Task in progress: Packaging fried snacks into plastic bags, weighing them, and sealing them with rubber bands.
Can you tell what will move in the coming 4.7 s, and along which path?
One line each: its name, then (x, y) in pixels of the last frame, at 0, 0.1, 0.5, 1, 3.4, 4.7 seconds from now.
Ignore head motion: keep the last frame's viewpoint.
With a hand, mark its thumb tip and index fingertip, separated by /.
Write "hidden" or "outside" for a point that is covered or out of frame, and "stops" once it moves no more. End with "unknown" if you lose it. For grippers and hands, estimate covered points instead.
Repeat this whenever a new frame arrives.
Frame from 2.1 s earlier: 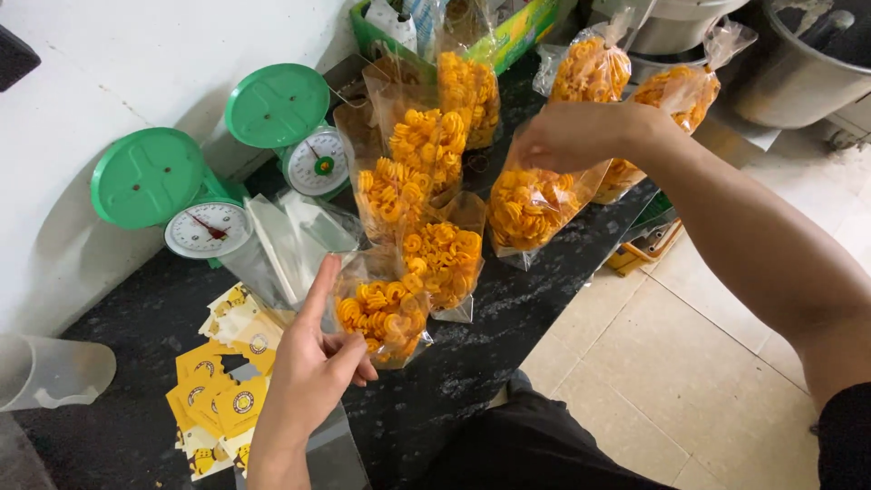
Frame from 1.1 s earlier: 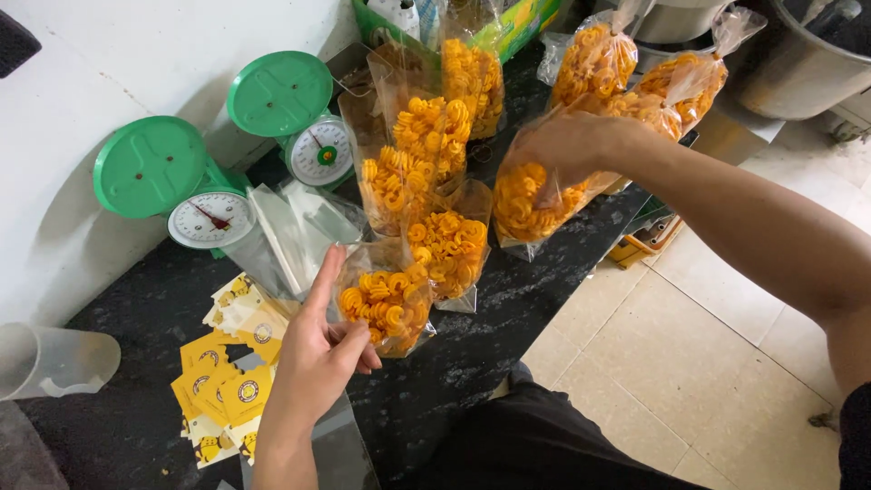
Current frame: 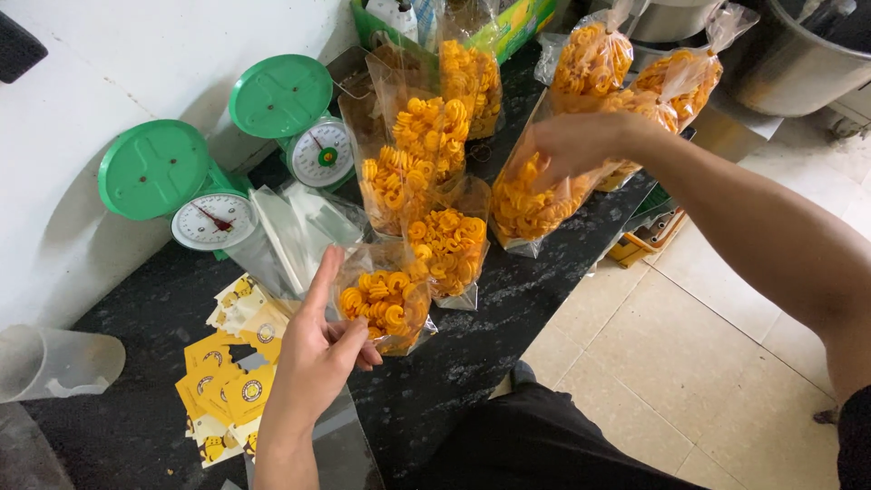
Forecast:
clear bag of orange spiral snacks: (385, 304) (386, 303) (385, 304) (368, 317) (226, 61) (369, 390)
handful of orange spiral snacks: (539, 166) (538, 163) (557, 89) (388, 275) hidden hidden
left hand: (359, 323)/(329, 244) (358, 323)/(328, 245) (362, 328)/(334, 253) (346, 346)/(306, 265) (243, 374)/(225, 339) (300, 367)/(293, 346)
right hand: (533, 193)/(508, 178) (535, 188)/(515, 173) (554, 123)/(525, 80) (367, 299)/(322, 289) outside (566, 143)/(566, 133)

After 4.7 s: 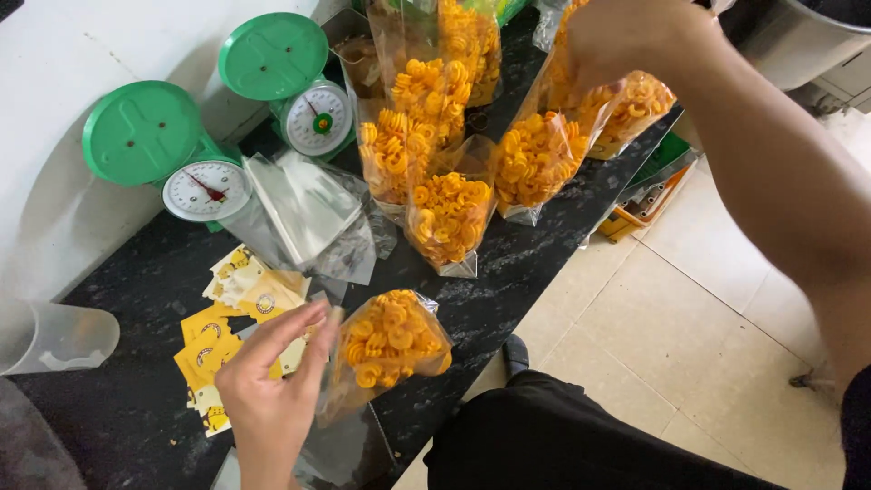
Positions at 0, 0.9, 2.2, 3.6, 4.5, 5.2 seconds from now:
clear bag of orange spiral snacks: (391, 343) (401, 303) (376, 266) stops
handful of orange spiral snacks: (599, 93) (423, 180) hidden hidden hidden hidden
left hand: (321, 321)/(312, 301) (352, 255)/(347, 249) (499, 302)/(493, 279) (349, 276)/(312, 214) (340, 279)/(298, 230) (440, 416)/(443, 407)
right hand: (579, 99)/(578, 89) (435, 203)/(408, 175) (411, 122)/(421, 113) (439, 68)/(443, 58) (427, 9)/outside (580, 279)/(567, 285)

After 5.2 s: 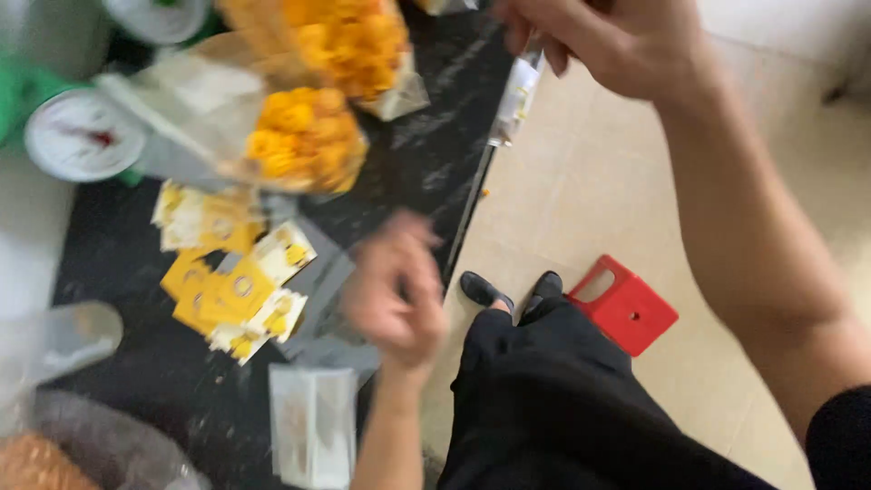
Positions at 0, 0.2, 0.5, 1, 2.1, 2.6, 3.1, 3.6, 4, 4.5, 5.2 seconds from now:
clear bag of orange spiral snacks: outside outside outside outside outside outside outside (435, 12) (456, 2) outside (447, 38)
left hand: (415, 251)/(417, 242) (537, 291)/(523, 256) (513, 301)/(489, 281) unknown
right hand: (513, 3)/(504, 28) (582, 152)/(576, 166) (517, 201)/(517, 201) (492, 198)/(489, 198) (470, 113)/(465, 74) outside outside outside outside outside outside

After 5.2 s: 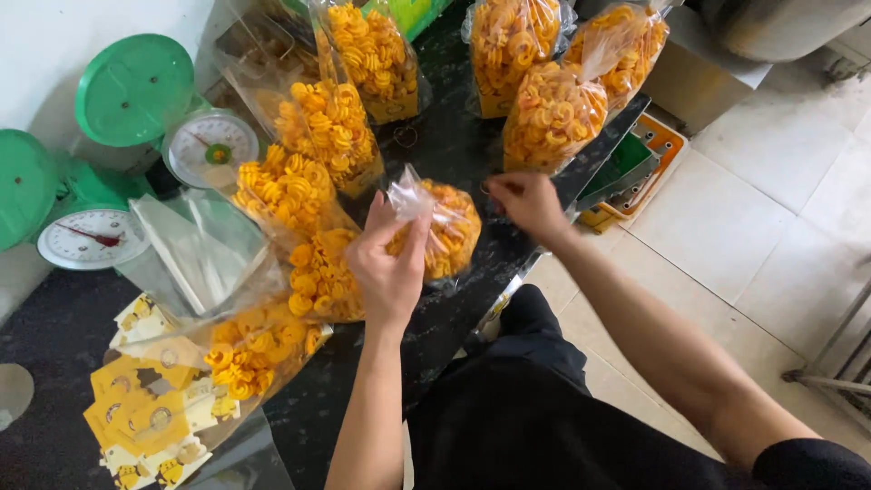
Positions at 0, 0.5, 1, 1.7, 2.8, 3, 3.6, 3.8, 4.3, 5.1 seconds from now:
clear bag of orange spiral snacks: (438, 231) (454, 246) (483, 268) (498, 142) (392, 237) (446, 107) (454, 221) (459, 200) (468, 215) (466, 187)
thin yellow rubber band: hidden hidden (524, 204) (473, 222) (453, 121) (421, 128) hidden hidden hidden hidden
left hand: (423, 217)/(425, 205) (443, 224)/(448, 218) (477, 251)/(482, 242) (476, 123)/(474, 117) (435, 134)/(414, 169) (417, 80)/(415, 122) (460, 122)/(444, 147) (436, 123)/(427, 154) (458, 161)/(456, 156) (401, 142)/(418, 167)
right hand: (491, 181)/(491, 183) (495, 180)/(502, 178) (511, 217)/(480, 159) (502, 286)/(497, 318) (531, 78)/(506, 136) (466, 186)/(413, 148) (459, 206)/(480, 204) (465, 223)/(487, 218) (464, 194)/(459, 138) (477, 126)/(478, 67)

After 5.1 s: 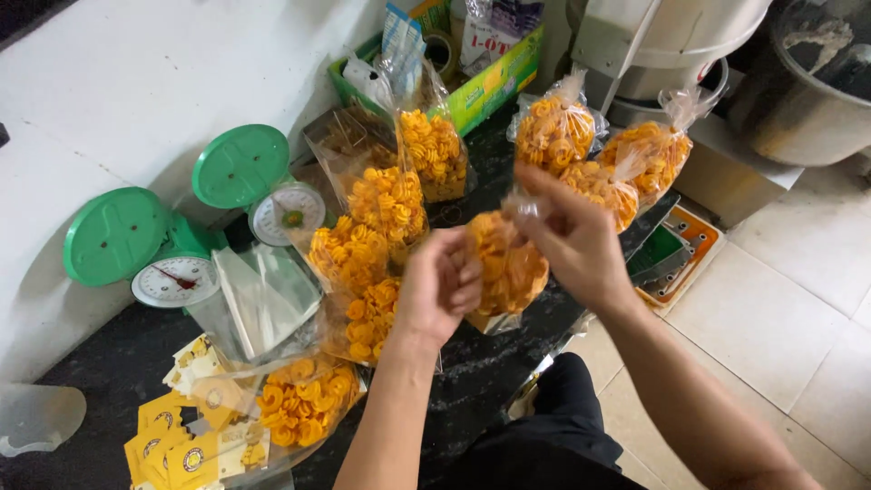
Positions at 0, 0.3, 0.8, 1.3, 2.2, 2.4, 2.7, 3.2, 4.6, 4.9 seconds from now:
clear bag of orange spiral snacks: (504, 265) (512, 80) (517, 40) (498, 101) (503, 92) stops
clear bag of orange spiral snacks: (434, 151) (434, 151) (434, 151) (434, 151) (478, 212) (508, 299) (517, 308) (516, 303) (478, 312) (475, 307)
left hand: (453, 226)/(465, 247) (428, 214)/(438, 175) (429, 296)/(436, 278) (429, 295)/(433, 278) (465, 278)/(454, 254) (499, 279)/(446, 197) (500, 278)/(498, 270) (511, 283)/(498, 238) (463, 308)/(466, 290) (457, 295)/(460, 278)
right hand: (518, 218)/(521, 173) outside outside (493, 49)/(489, 38) (481, 171)/(489, 164) (520, 266)/(523, 252) (562, 310)/(537, 231) (519, 281)/(521, 274) (432, 180)/(436, 174) (437, 177)/(442, 176)

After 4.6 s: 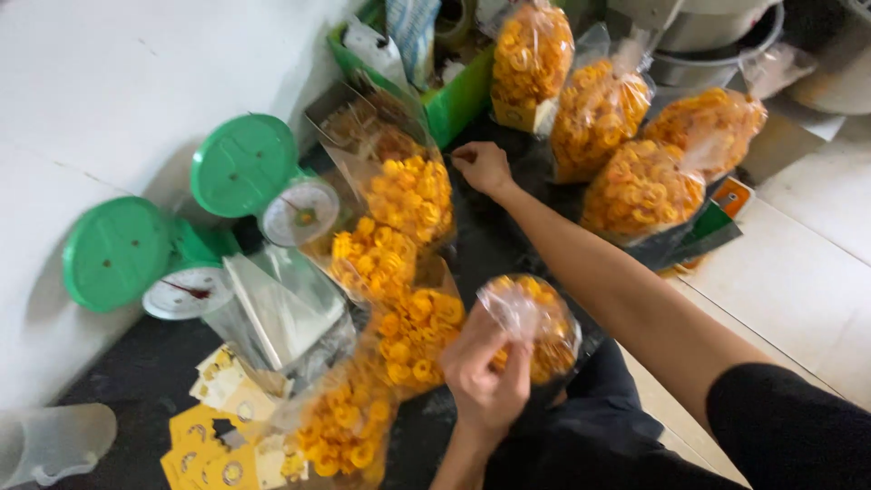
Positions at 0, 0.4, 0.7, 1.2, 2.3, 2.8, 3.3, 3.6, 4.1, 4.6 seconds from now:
clear bag of orange spiral snacks: (531, 331) (524, 321) (563, 323) (639, 394) (635, 275) (642, 453) outside (650, 308) (594, 316) (571, 299)
thin yellow rubber band: hidden hidden hidden (601, 270) (637, 251) (567, 139) (567, 159) (566, 171) (566, 188) (575, 197)
left hand: (521, 336)/(525, 317) (513, 321)/(517, 302) (530, 309)/(535, 283) (598, 361)/(607, 349) (607, 224)/(584, 230) (635, 235)/(605, 249) (744, 254)/(699, 266) (619, 164)/(590, 204) (603, 147)/(590, 182) (568, 195)/(539, 219)
right hand: (454, 162)/(458, 154) (458, 157)/(464, 155) (512, 234)/(496, 198) (617, 259)/(598, 247) (733, 284)/(695, 323) (655, 102)/(643, 153) (622, 232)/(569, 218) (712, 200)/(648, 222) (586, 213)/(565, 186) (554, 256)/(552, 248)

